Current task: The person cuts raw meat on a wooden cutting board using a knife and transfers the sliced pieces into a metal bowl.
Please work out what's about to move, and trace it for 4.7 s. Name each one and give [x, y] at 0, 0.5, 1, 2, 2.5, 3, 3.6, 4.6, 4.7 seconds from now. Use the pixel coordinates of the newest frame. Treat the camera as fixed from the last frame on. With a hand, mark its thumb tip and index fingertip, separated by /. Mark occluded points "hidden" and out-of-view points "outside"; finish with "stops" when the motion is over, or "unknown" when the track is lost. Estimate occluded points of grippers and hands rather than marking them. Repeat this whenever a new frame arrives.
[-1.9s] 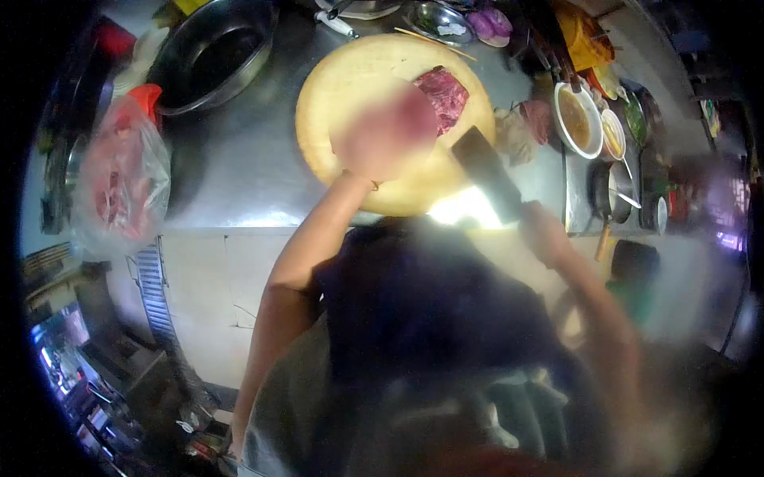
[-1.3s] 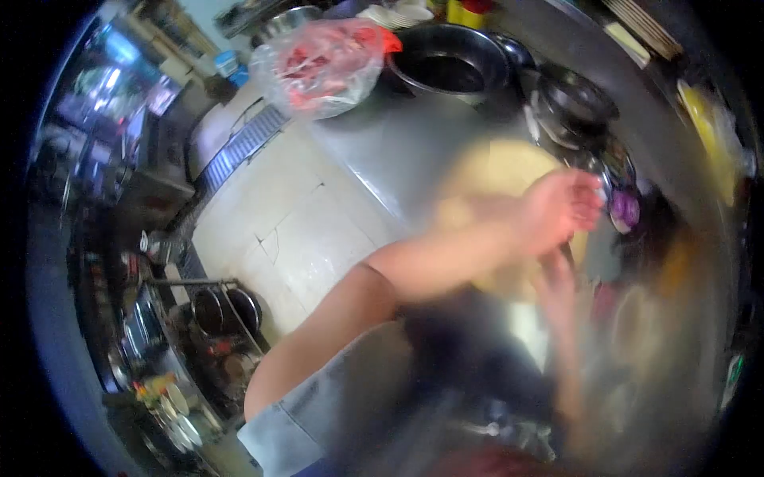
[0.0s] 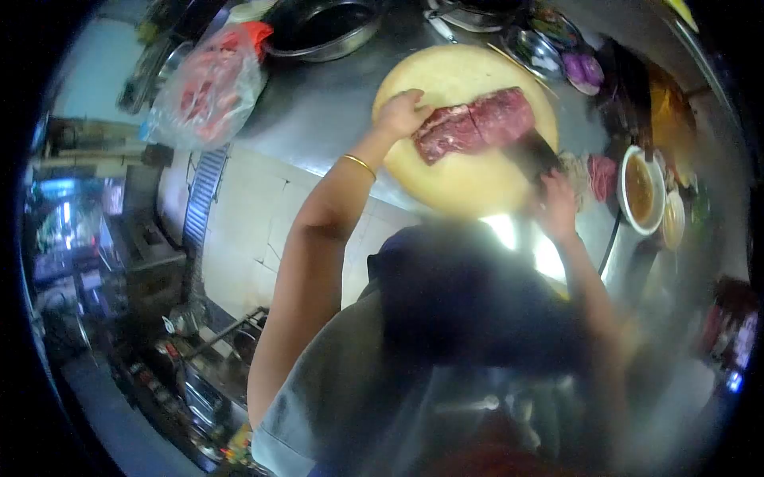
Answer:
cleaver with wooden handle: [534, 157] [536, 163] [560, 183] [461, 126] [446, 122] [440, 123] [503, 123] [479, 158] [468, 157]
smaller slab of raw meat: [446, 132] [456, 140] [450, 105] stops
left hand: [432, 111]/[417, 92] [463, 133]/[456, 125] [423, 122]/[427, 115] [432, 149]/[444, 139] [426, 140]/[432, 129] [426, 138]/[429, 129] [428, 147]/[426, 135] [446, 154]/[441, 151] [446, 154]/[442, 151]
right hand: [536, 200]/[545, 175] [543, 217]/[549, 193] [557, 243]/[566, 220] [515, 169]/[511, 146] [496, 165]/[496, 148] [482, 159]/[487, 146] [524, 169]/[530, 158] [514, 207]/[519, 191] [508, 204]/[512, 189]

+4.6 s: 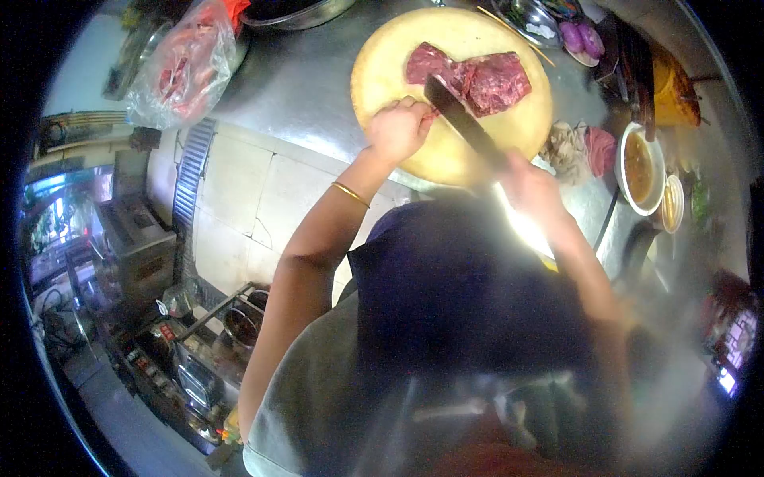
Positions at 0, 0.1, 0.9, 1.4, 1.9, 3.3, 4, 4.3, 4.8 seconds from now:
cleaver with wooden handle: [464, 123] [452, 121] [472, 120] [397, 86] [463, 122] [473, 129] [408, 95] [430, 109] [431, 121]
handful of small meat pieces: [430, 114] [435, 115] [465, 116] stops
left hand: [429, 119]/[424, 116] [430, 119]/[425, 116] [421, 124]/[419, 121] [417, 127]/[415, 122] [418, 142]/[418, 134] [434, 134]/[428, 128] [422, 127]/[421, 120] [422, 134]/[420, 129] [420, 133]/[418, 128]
right hand: [503, 177]/[509, 160] [497, 173]/[501, 157] [508, 175]/[516, 159] [439, 129]/[441, 118] [498, 178]/[507, 166] [504, 191]/[514, 178] [451, 140]/[456, 127] [472, 153]/[476, 137] [478, 173]/[483, 159]

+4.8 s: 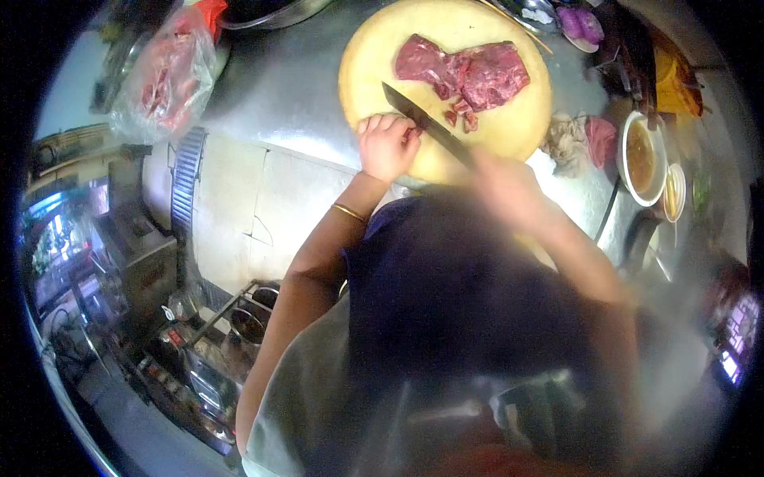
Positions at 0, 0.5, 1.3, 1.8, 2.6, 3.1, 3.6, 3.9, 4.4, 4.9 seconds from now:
cleaver with wooden handle: [425, 123] [438, 124] [379, 97] [424, 142] [445, 135] [537, 151] [507, 56] [524, 103] [542, 91] [514, 147]
larger slab of raw meat: [493, 75] [493, 75] [493, 75] [493, 75] [493, 75] [493, 75] [490, 29] [488, 39] [488, 48] [492, 55]
smaller slab of raw meat: [426, 64] [426, 64] [426, 64] [426, 64] [426, 64] [430, 61] [423, 51] [390, 56] [381, 48] [381, 48]
handful of small meat pieces: [461, 116] [461, 116] [461, 116] [461, 116] [461, 116] [461, 116] [461, 116] [461, 116] [461, 116] [480, 124]
left hand: [414, 133]/[412, 128] [408, 140]/[406, 134] [405, 142]/[403, 134] [404, 143]/[402, 139] [400, 150]/[404, 143] [455, 91]/[461, 61] [455, 45]/[446, 15] [435, 54]/[425, 28] [457, 79]/[449, 67] [488, 135]/[481, 99]
right hand: [476, 176]/[482, 161] [482, 164]/[488, 146] [424, 138]/[429, 119] [479, 194]/[487, 178] [495, 186]/[499, 167] [561, 223]/[567, 201] [529, 125]/[535, 107] [536, 146]/[542, 128] [537, 154]/[549, 140] [530, 208]/[528, 194]

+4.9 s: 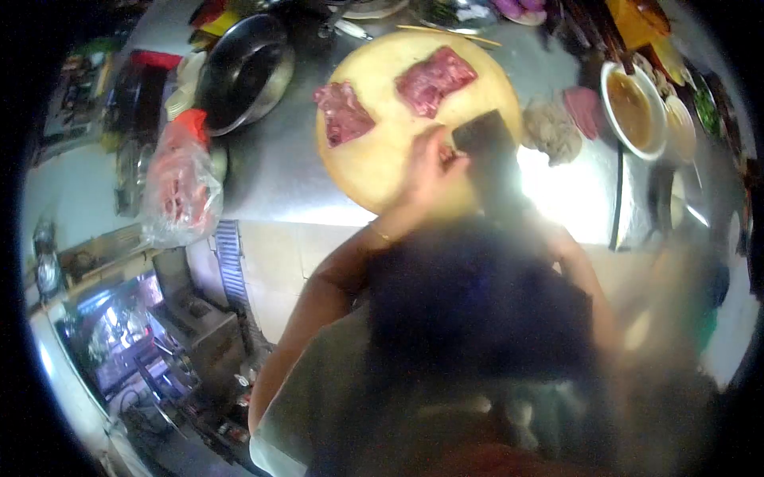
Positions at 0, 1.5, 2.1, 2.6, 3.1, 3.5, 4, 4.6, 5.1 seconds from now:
cleaver with wooden handle: [492, 161] [473, 103] hidden hidden hidden [441, 216] [540, 323] [621, 318] [606, 275]
shiny steel mixing bowl: hidden [143, 185] [143, 185] [143, 190] [95, 216] [209, 132] [546, 215] [593, 184] [597, 179]
handful of small meat pieces: [446, 155] [289, 212] [123, 230] [154, 188] [103, 203] [240, 102] [547, 194] [585, 165] [590, 157]
left hand: [463, 160]/[443, 129] [264, 206]/[269, 200] [115, 238]/[116, 229] [151, 205]/[153, 201] [106, 237]/[107, 233] [210, 196]/[187, 172] [469, 187]/[483, 170] [543, 173]/[544, 162] [626, 301]/[623, 280]
right hand: [525, 215]/[522, 201] [511, 168]/[511, 148] [239, 171]/[250, 146] [221, 169]/[229, 138] [267, 195]/[270, 170] [426, 276]/[446, 253] [506, 352]/[518, 346] [583, 352]/[594, 346] [628, 326]/[637, 319]

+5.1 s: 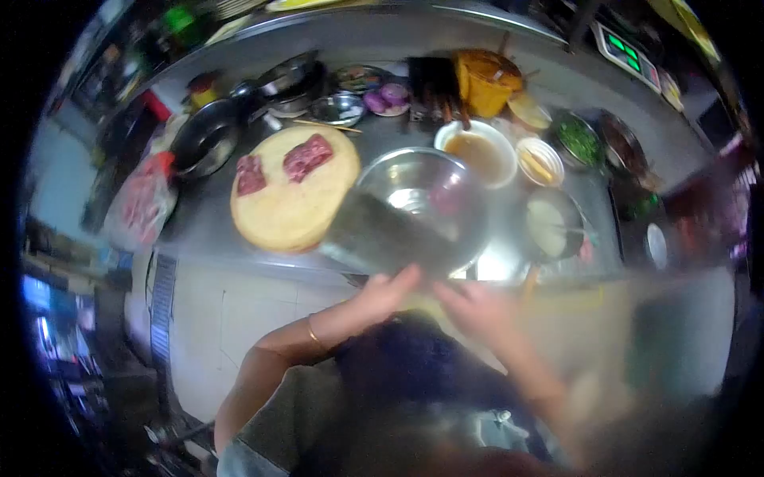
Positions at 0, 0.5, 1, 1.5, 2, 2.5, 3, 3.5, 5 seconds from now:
cleaver with wooden handle: [376, 236] [321, 234] [403, 223] [344, 243] [317, 227] [285, 203] [300, 198] [289, 191] [244, 192]
smaller slab of raw meat: [250, 174] [250, 174] [250, 174] [250, 174] [250, 174] [250, 174] [261, 177] [272, 196] [272, 196]
left hand: [413, 263]/[420, 257] [357, 237]/[368, 232] [418, 226]/[429, 228] [367, 244]/[381, 242] [359, 257]/[367, 250] [236, 188]/[235, 185] [252, 164]/[248, 159] [227, 202]/[222, 194] [251, 207]/[249, 201]

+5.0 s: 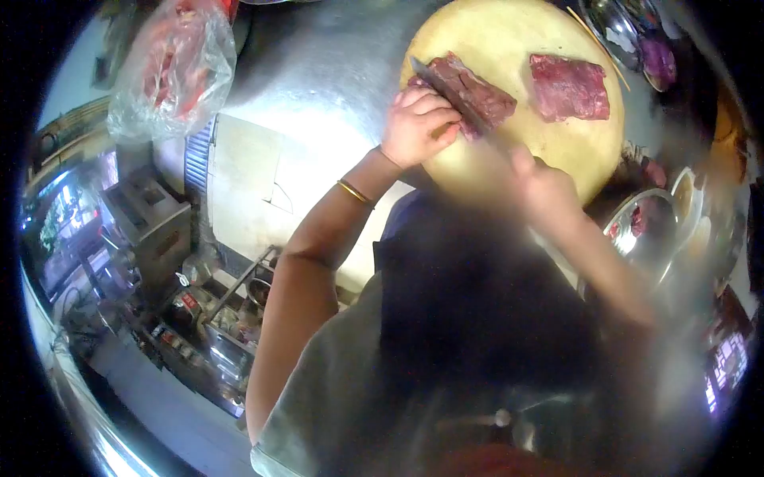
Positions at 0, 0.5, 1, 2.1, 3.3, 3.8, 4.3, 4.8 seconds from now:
cleaver with wooden handle: [454, 100] [472, 129] [517, 129] [470, 99] [619, 155] [595, 121] [597, 161] [598, 163]
larger slab of raw meat: [568, 87] [568, 87] [568, 87] [568, 87] [568, 87] [576, 59] [576, 67] [576, 67]
smaller slab of raw meat: [470, 93] [470, 93] [470, 93] [470, 93] [524, 129] [537, 136] [541, 89] [518, 48]
thin strips of raw meat: hidden [438, 106] [438, 106] [438, 106] [448, 102] [491, 130] [491, 130] [476, 110]
left hand: [453, 126]/[454, 116] [447, 135]/[445, 126] [475, 142]/[481, 122] [470, 138]/[474, 120] [533, 122]/[514, 95] [572, 29]/[569, 17] [530, 88]/[544, 77] [518, 124]/[508, 106]
right hand: [513, 175]/[518, 159] [519, 197]/[525, 177] [556, 208]/[567, 192] [529, 166]/[534, 148] [602, 228]/[610, 211] [587, 197]/[594, 180] [578, 232]/[588, 217] [579, 228]/[586, 216]

